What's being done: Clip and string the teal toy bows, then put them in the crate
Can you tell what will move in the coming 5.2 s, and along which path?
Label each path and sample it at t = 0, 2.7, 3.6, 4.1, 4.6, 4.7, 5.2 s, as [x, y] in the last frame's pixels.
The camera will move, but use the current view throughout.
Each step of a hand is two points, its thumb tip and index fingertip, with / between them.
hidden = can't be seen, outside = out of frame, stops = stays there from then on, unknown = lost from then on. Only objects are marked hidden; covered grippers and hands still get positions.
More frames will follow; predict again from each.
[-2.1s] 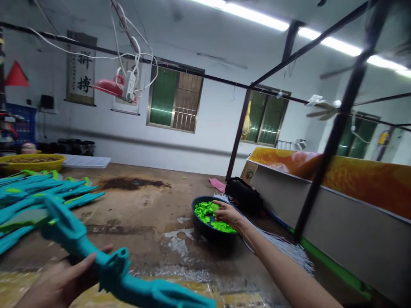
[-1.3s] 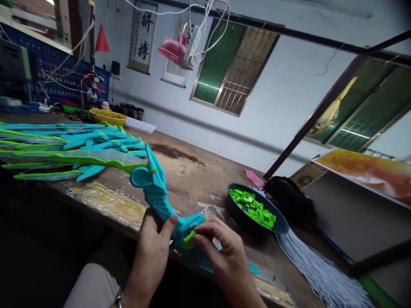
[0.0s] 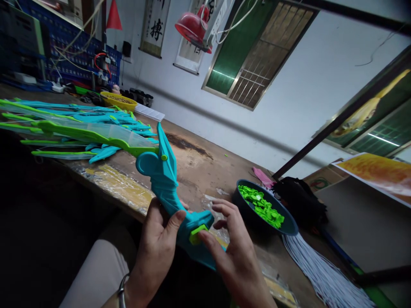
teal toy bow with green limbs: [189, 229] hidden [178, 264] [176, 260] [174, 258] [174, 252] [172, 250]
green plastic clip: hidden hidden [191, 278] [187, 288] [184, 270] [180, 266] [177, 260]

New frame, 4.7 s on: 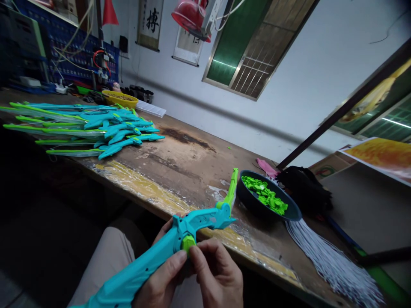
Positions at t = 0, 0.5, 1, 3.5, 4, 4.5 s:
teal toy bow with green limbs: [182, 234] [180, 231] [178, 234] [146, 300] hidden hidden
white bow string: hidden hidden hidden [254, 264] outside outside
left hand: [180, 249]/[177, 219] [183, 243]/[180, 216] [184, 248]/[183, 217] [215, 293]/[214, 306] unknown
right hand: [192, 247]/[192, 257] [189, 241]/[194, 259] [190, 246]/[186, 242] [267, 303]/outside [277, 281]/[267, 276] [275, 283]/[266, 282]

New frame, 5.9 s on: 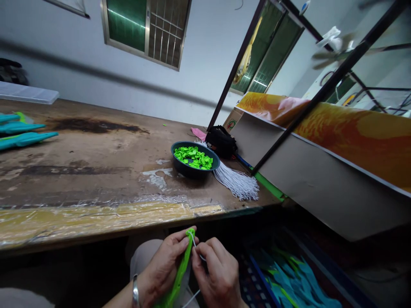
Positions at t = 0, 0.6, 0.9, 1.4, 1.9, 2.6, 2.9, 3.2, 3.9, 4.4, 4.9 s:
teal toy bow with green limbs: [175, 287] [177, 290] [171, 307] outside outside outside outside outside outside outside outside
white bow string: [195, 293] [194, 295] [194, 301] [82, 290] [24, 291] outside hidden hidden hidden outside outside
left hand: [194, 240]/[195, 230] [191, 235]/[191, 226] [188, 230]/[188, 240] outside outside outside unknown
right hand: [198, 249]/[194, 256] [197, 243]/[192, 248] [185, 245]/[190, 234] unknown

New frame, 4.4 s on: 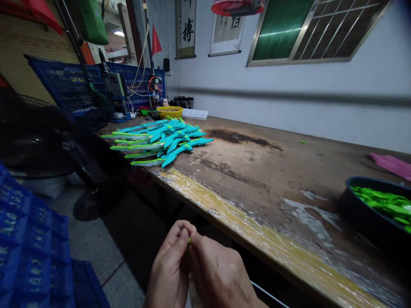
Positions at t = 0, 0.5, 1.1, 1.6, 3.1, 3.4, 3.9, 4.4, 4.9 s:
teal toy bow with green limbs: [189, 242] [203, 271] [202, 280] [203, 281] [201, 293] [203, 298] [204, 307] outside outside
white bow string: [266, 293] [214, 220] [207, 241] [206, 259] [213, 268] [216, 268] [217, 271] [213, 266] [210, 248]
left hand: [188, 227]/[190, 232] [199, 229]/[204, 242] [204, 239]/[207, 253] [205, 238]/[207, 252] [210, 247]/[207, 259] [215, 252]/[212, 262] [211, 251]/[209, 265] [208, 250]/[209, 263] [211, 249]/[212, 263]
right hand: [196, 251]/[187, 243] [225, 198]/[224, 212] [208, 250]/[205, 260] [208, 246]/[206, 258] [218, 250]/[212, 263] [215, 246]/[213, 257] [215, 248]/[212, 257] [216, 253]/[210, 262] [216, 251]/[214, 270]

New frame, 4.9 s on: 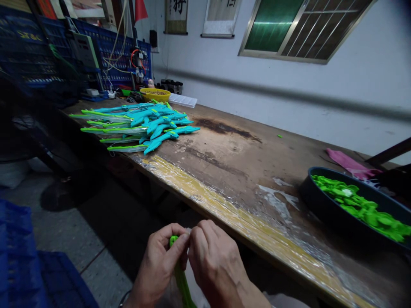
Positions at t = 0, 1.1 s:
teal toy bow with green limbs: [184, 289] [183, 270]
white bow string: [189, 232] [198, 256]
right hand: [194, 234]/[191, 251] [217, 248]/[208, 259]

